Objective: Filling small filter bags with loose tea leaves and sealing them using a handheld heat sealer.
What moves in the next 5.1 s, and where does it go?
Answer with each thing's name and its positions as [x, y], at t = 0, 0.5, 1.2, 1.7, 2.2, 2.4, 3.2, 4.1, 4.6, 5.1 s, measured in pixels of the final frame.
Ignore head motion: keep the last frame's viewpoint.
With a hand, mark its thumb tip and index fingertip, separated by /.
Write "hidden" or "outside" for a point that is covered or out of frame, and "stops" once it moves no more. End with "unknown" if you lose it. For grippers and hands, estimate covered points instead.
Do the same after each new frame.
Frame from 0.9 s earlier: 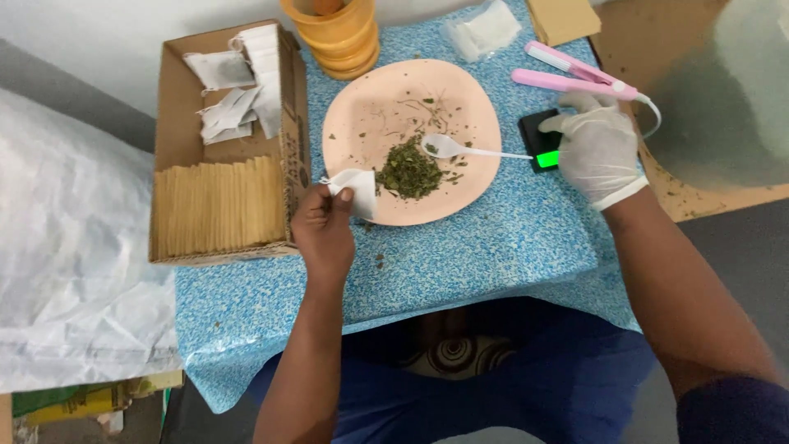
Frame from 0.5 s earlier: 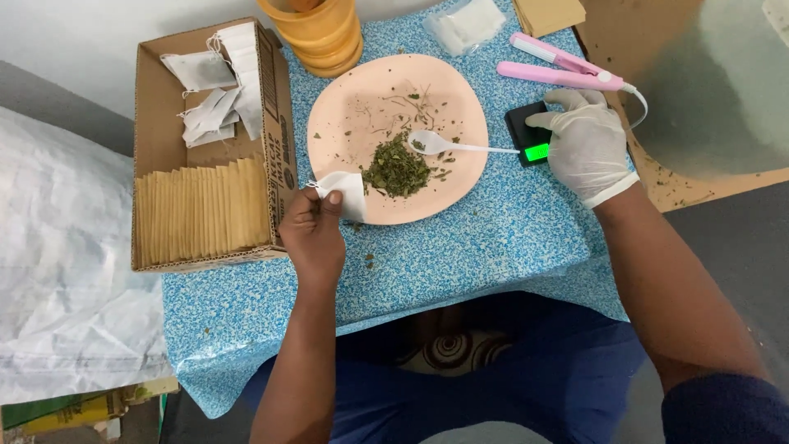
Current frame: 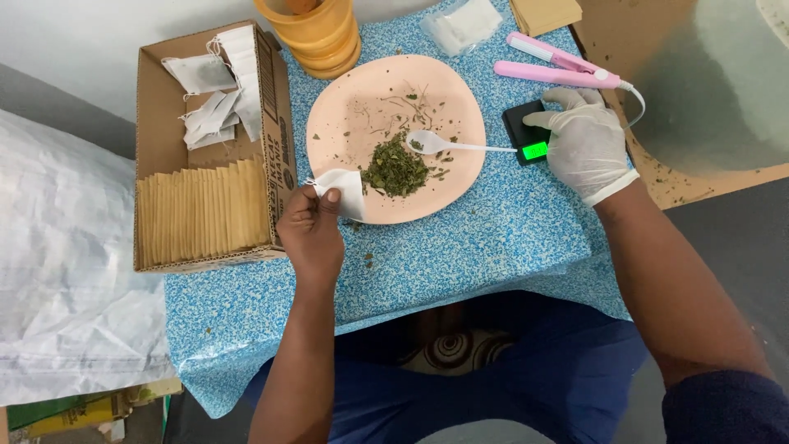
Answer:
white filter bag with tea leaves: [341, 194] [354, 175] [377, 128] [381, 129] [413, 114] [432, 107] [543, 94] [542, 105] [534, 106] [519, 109]
left hand: [329, 189]/[333, 195] [342, 171]/[347, 178] [362, 125]/[367, 129] [365, 128]/[369, 133] [399, 111]/[399, 114] [420, 102]/[420, 104] [537, 85]/[533, 88] [380, 211]/[369, 194] [415, 157]/[412, 136] [480, 101]/[482, 88]
right hand: [551, 124]/[531, 111] [572, 134]/[551, 119] [580, 144]/[554, 136] [581, 144]/[554, 136] [587, 134]/[574, 116] [585, 133]/[575, 116] [547, 114]/[571, 72] [556, 113]/[561, 72] [555, 115]/[559, 60] [543, 116]/[548, 65]

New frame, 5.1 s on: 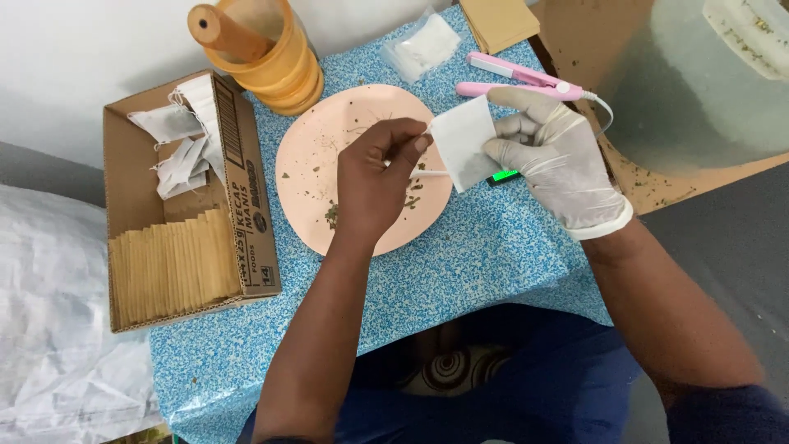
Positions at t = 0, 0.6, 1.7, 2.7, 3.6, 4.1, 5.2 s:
white filter bag with tea leaves: [465, 142] [450, 151] [504, 127] [497, 133] stops
left hand: [422, 140]/[423, 127] [439, 143]/[414, 125] [342, 212]/[324, 191] [316, 183]/[300, 166] [308, 185]/[291, 170] stops
right hand: [488, 148]/[487, 97] [460, 160]/[471, 108] [520, 135]/[522, 95] [531, 112]/[528, 94] [530, 112]/[529, 94] [529, 113]/[528, 95] [524, 118]/[521, 102]

